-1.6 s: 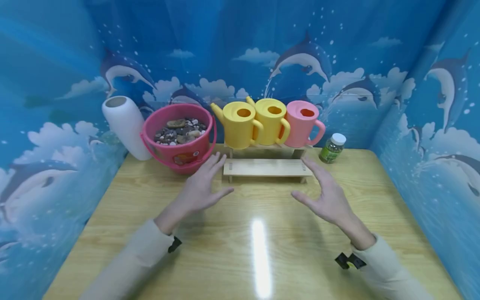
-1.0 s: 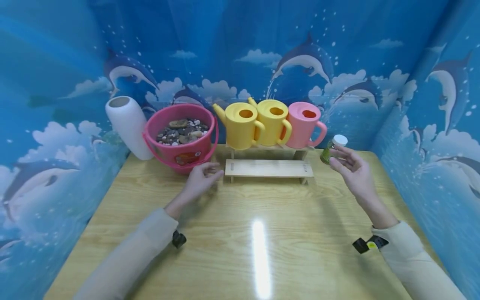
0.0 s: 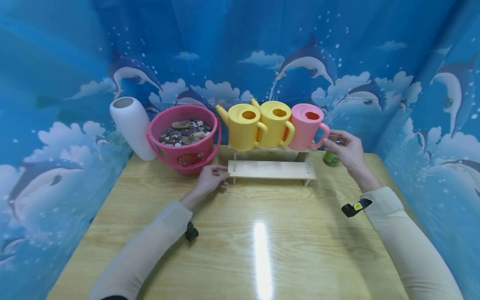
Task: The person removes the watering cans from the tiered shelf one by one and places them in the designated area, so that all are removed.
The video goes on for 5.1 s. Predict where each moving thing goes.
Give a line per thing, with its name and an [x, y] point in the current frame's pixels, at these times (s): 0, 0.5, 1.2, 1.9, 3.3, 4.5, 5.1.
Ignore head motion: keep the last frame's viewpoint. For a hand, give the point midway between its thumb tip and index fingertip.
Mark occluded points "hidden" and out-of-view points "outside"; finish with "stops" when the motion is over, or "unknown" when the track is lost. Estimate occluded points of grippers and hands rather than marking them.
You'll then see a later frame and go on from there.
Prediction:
pink watering can: [306, 127] [308, 128] [357, 129] [387, 152] [379, 160] stops
right hand: [325, 135] [324, 138] [377, 143] [403, 167] [388, 177] [307, 138] [286, 131]

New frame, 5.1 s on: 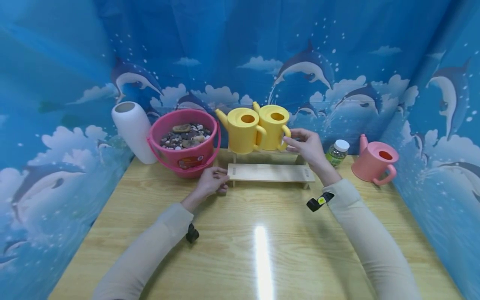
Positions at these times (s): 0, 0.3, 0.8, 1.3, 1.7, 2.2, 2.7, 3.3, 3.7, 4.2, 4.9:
yellow watering can: [272, 127] [275, 130] [306, 143] [342, 165] [343, 183] [338, 188] stops
right hand: [285, 134] [288, 139] [318, 157] [356, 183] [357, 201] [350, 205] [349, 203] [356, 179] [307, 158] [270, 139] [260, 136]

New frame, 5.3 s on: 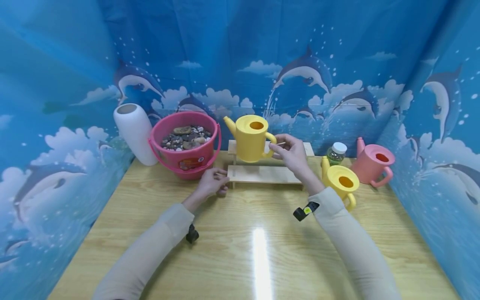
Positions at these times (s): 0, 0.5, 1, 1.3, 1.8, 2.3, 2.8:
yellow watering can: [251, 138] [278, 142] [340, 142] [380, 148] [397, 171] [381, 188] [373, 192]
right hand: [270, 141] [299, 149] [364, 157] [404, 165] [422, 187] [397, 204] [386, 207]

